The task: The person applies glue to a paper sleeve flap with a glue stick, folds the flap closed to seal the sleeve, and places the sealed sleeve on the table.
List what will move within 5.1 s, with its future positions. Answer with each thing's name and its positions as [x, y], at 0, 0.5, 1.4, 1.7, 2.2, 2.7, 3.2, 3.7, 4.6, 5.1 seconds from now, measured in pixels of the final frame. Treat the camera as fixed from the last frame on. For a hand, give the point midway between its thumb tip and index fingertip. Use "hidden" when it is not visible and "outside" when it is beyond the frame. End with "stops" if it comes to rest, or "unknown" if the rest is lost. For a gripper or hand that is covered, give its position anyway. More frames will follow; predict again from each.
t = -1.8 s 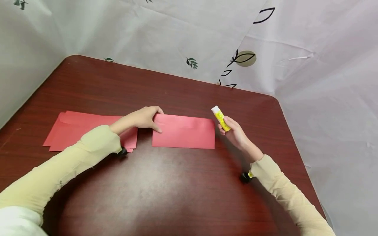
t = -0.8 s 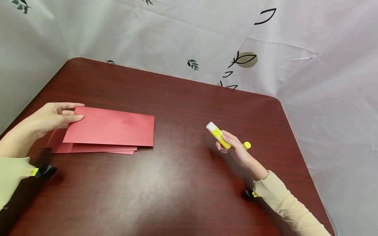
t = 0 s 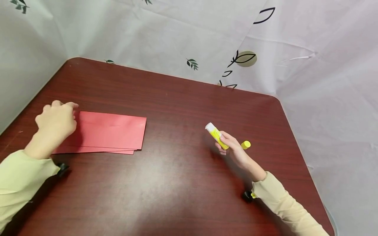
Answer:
yellow glue stick: [217, 136] [209, 123] [200, 118] [198, 118] [199, 118] [197, 118] [195, 120] [196, 121] [189, 124] [186, 125]
left hand: [69, 112] [171, 105] [196, 116] [194, 117] [194, 118] [194, 117] [192, 119] [193, 120] [189, 121] [188, 125]
right hand: [215, 140] [208, 127] [202, 122] [206, 124] [204, 125] [204, 129] [202, 132] [200, 131] [241, 139] [238, 139]

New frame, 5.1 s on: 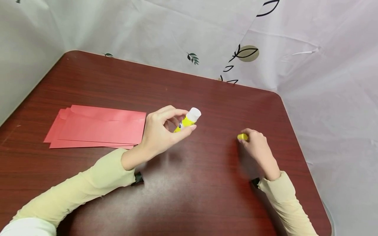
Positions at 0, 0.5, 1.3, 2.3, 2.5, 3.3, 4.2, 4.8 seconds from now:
yellow glue stick: [187, 122] [187, 124] [187, 128] [189, 132] [190, 132] [190, 133] [190, 137] [197, 135]
yellow glue stick cap: [243, 137] [217, 123] [208, 122] [211, 125] [212, 126] [211, 127] [207, 134] [212, 131]
left hand: [188, 121] [190, 125] [191, 128] [194, 132] [194, 132] [194, 133] [195, 138] [202, 138]
right hand: [239, 136] [216, 125] [206, 123] [209, 124] [209, 125] [209, 126] [204, 134] [210, 130]

